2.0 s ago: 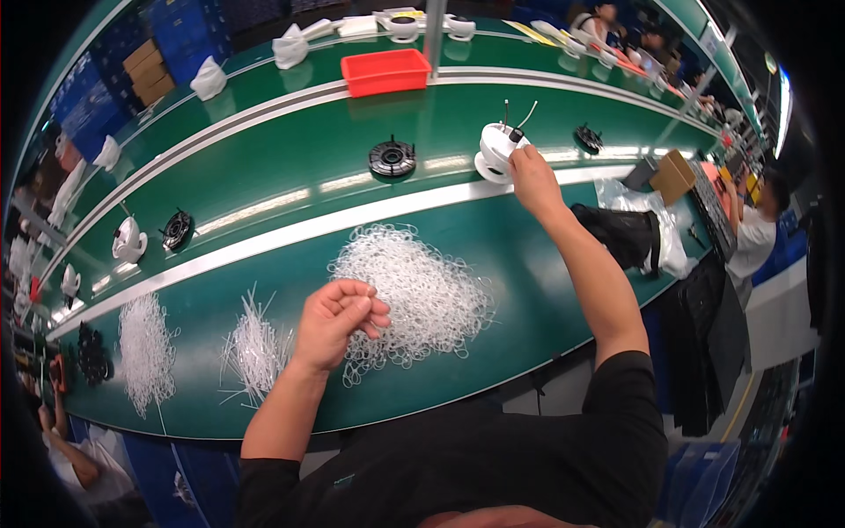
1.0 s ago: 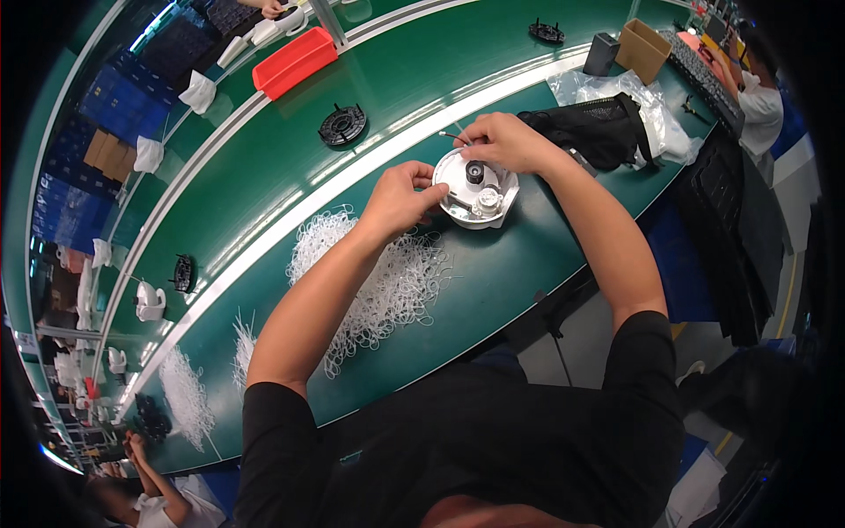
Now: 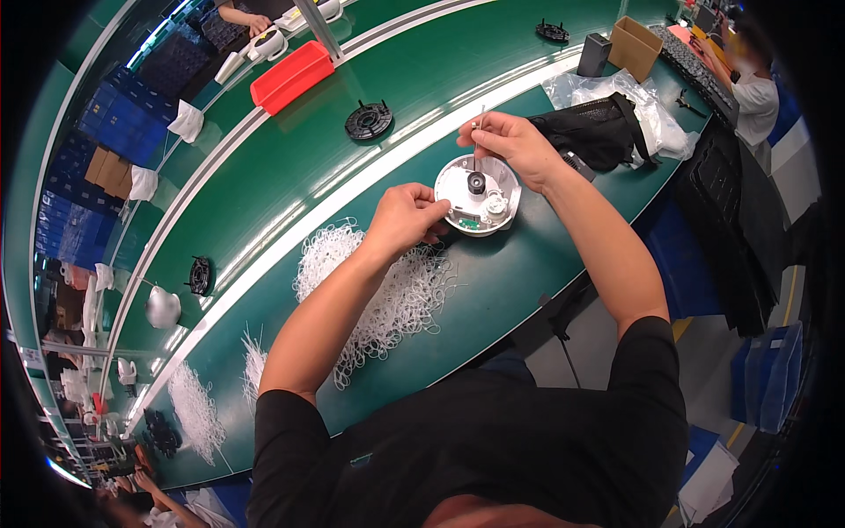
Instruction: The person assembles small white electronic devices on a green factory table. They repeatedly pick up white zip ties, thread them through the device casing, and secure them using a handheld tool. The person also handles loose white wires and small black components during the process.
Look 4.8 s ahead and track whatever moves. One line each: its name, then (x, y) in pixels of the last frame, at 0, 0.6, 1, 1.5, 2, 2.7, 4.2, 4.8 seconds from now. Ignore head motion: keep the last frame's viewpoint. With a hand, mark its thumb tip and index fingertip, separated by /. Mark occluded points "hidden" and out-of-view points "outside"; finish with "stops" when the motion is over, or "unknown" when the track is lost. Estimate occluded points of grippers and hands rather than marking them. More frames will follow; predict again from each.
white round device housing with wires: (477, 195) (482, 188) (484, 187) (484, 185) (479, 187) (471, 194) (358, 94) (358, 94)
white looped zip tie: hidden (440, 126) (449, 142) (465, 161) (458, 166) (451, 171) hidden hidden
left hand: (449, 203)/(441, 207) (431, 132)/(429, 125) (449, 147)/(447, 144) (463, 168)/(455, 168) (454, 172)/(446, 172) (437, 176)/(430, 173) (407, 227)/(400, 225) (402, 211)/(403, 209)
right hand: (473, 135)/(459, 129) (460, 143)/(455, 149) (461, 146)/(455, 148) (467, 138)/(464, 141) (474, 171)/(474, 163) (478, 135)/(473, 129) (468, 170)/(469, 170) (464, 176)/(465, 171)

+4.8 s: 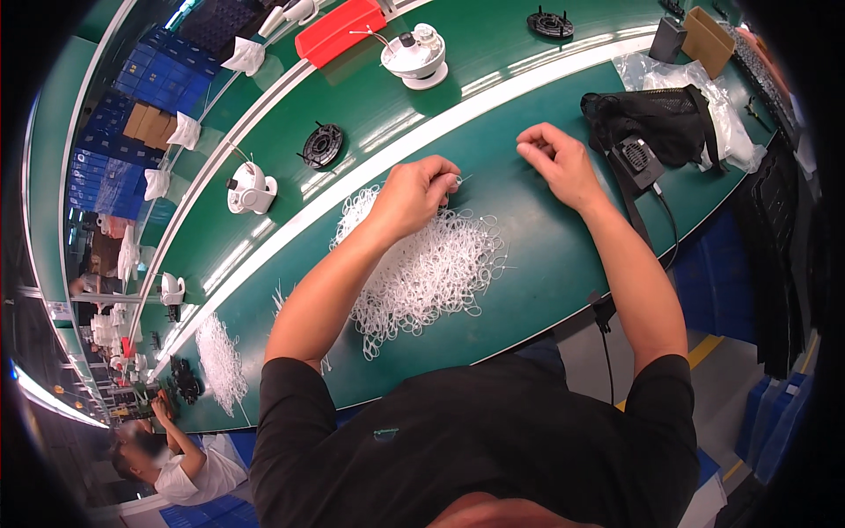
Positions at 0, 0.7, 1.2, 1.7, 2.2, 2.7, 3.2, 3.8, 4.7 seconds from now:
white round device housing with wires: (251, 189) (251, 189) (251, 189) (251, 189) (251, 189) (251, 189) (304, 121) (531, 164) (535, 178)
white looped zip tie: (459, 181) (464, 187) (381, 183) (338, 192) hidden hidden hidden hidden (451, 167)
left hand: (452, 178)/(453, 176) (458, 187)/(452, 185) (386, 188)/(372, 188) (331, 192)/(318, 209) (288, 181)/(289, 190) (257, 163)/(263, 163) (307, 126)/(314, 123) (496, 166)/(496, 167) (464, 182)/(467, 166)
right hand: (523, 149)/(525, 142) (477, 185)/(481, 179) (499, 173)/(502, 170) (498, 180)/(503, 175) (506, 173)/(509, 169) (502, 183)/(505, 179) (499, 160)/(496, 145) (551, 123)/(549, 112) (536, 111)/(522, 113)

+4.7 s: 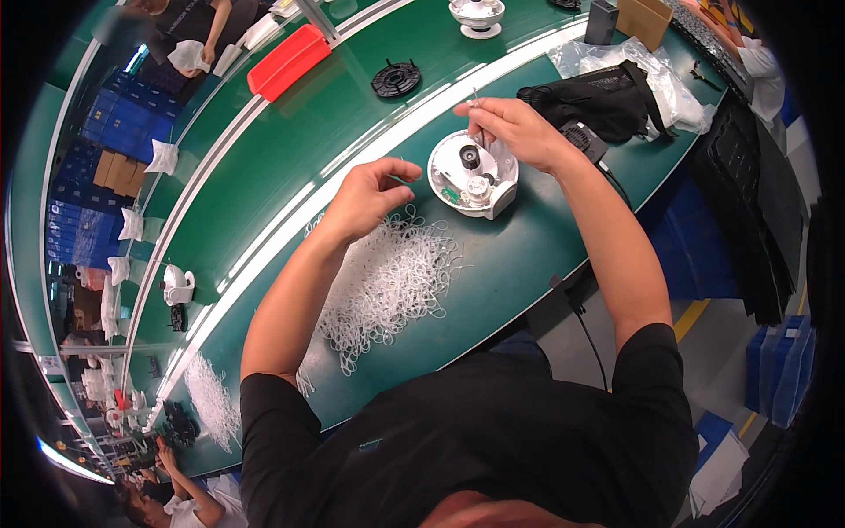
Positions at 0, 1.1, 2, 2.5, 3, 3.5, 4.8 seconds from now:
white round device housing with wires: (473, 173) (457, 170) (462, 166) (462, 166) (459, 165) (454, 166) (454, 174)
white looped zip tie: (400, 181) (404, 118) (416, 119) (431, 123) (435, 127) (441, 133) (442, 146)
left hand: (414, 192)/(415, 178) (392, 116)/(394, 122) (395, 100)/(416, 105) (424, 125)/(427, 120) (433, 132)/(433, 130) (442, 141)/(437, 141) (427, 151)/(420, 147)
right hand: (472, 115)/(460, 120) (439, 131)/(438, 134) (442, 131)/(442, 133) (444, 130)/(440, 131) (446, 131)/(443, 132) (446, 139)/(438, 130) (462, 155)/(461, 149)

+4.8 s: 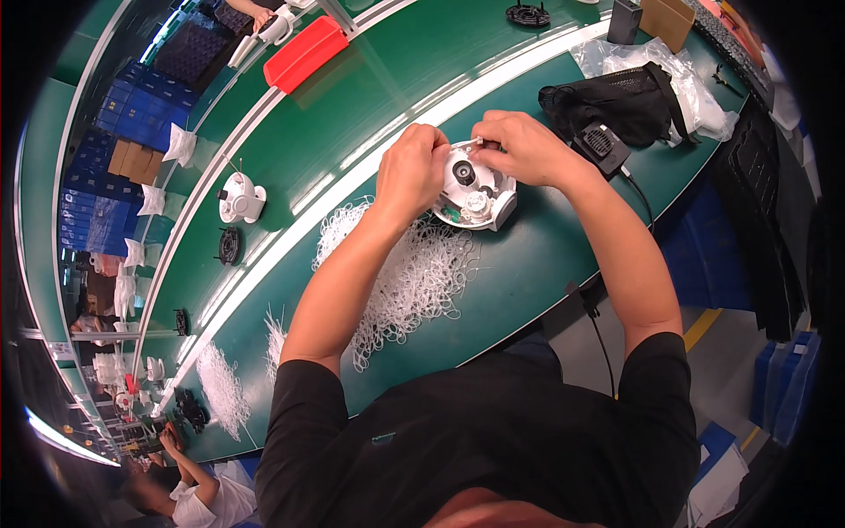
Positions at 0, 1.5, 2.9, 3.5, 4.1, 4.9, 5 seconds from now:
white round device housing with wires: (473, 186) (489, 12) stops
white round device housing with wires: (240, 199) (240, 199) (240, 199) (302, 122) (317, 100) (493, 174) (488, 171)
white looped zip tie: hidden (438, 216) hidden hidden hidden hidden (428, 150)
left hand: (445, 149)/(438, 144) (435, 211)/(425, 209) (252, 152)/(254, 154) (288, 136)/(285, 140) (309, 117)/(307, 117) (448, 165)/(440, 169) (430, 148)/(426, 151)
right hand: (481, 154)/(481, 147) (491, 141)/(493, 139) (492, 150)/(495, 147) (490, 151)/(493, 148) (487, 147)/(489, 145) (490, 114)/(485, 114) (482, 113)/(478, 116)

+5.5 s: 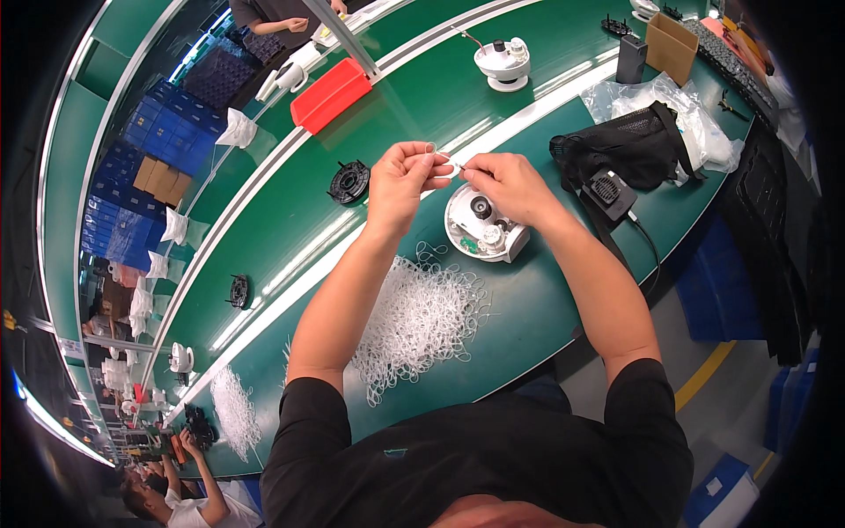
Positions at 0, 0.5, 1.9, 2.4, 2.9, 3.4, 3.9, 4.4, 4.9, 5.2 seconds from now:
white round device housing with wires: (486, 222) (487, 221) (482, 226) (481, 226) (427, 172) (342, 154) (344, 144) stops
white looped zip tie: (448, 166) (458, 166) (465, 191) (463, 190) hidden hidden hidden hidden hidden hidden
left hand: (429, 153)/(432, 149) (453, 168)/(448, 166) (456, 202)/(454, 197) (453, 198)/(443, 194) (399, 176)/(413, 180) (332, 168)/(340, 173) (444, 252)/(441, 239) (445, 253)/(442, 244) (288, 246)/(289, 247) (209, 311)/(217, 309)
right hand: (469, 174)/(470, 175) (470, 171)/(468, 174) (481, 200)/(478, 191) (487, 192)/(487, 184) (500, 153)/(495, 158) (489, 171)/(491, 172) (487, 174)/(489, 173) (487, 177)/(488, 175) (504, 168)/(504, 168) (506, 168)/(507, 168)

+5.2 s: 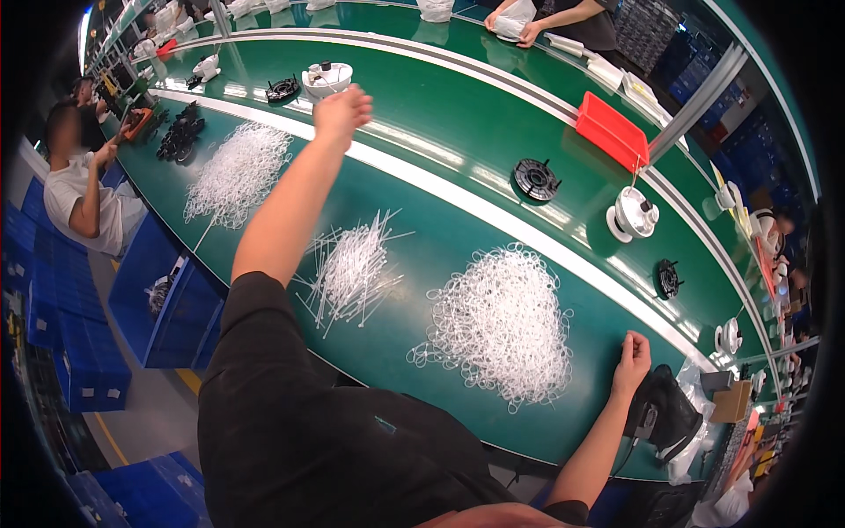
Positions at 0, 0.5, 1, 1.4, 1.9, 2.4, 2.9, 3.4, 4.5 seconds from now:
white round device housing with wires: (326, 79) (326, 79) (326, 79) (418, 99) (637, 318) (649, 381) (664, 391) (667, 393) (659, 383)
white looped zip tie: hidden hidden hidden hidden hidden hidden (644, 320) (643, 326) (630, 334)
left hand: (357, 87)/(362, 95) (299, 67)/(304, 80) (345, 73)/(343, 91) (398, 90)/(401, 99) (587, 265)/(580, 271) (615, 317)/(604, 313) (646, 308)/(646, 303) (641, 325)/(642, 318) (613, 324)/(624, 327)
right hand: (631, 337)/(628, 336) (627, 338)/(626, 339) (623, 340)/(624, 340) (627, 335)/(625, 330) (630, 304)/(628, 288) (645, 345)/(641, 337) (643, 339)/(642, 335) (642, 338)/(642, 335) (657, 342)/(646, 336)

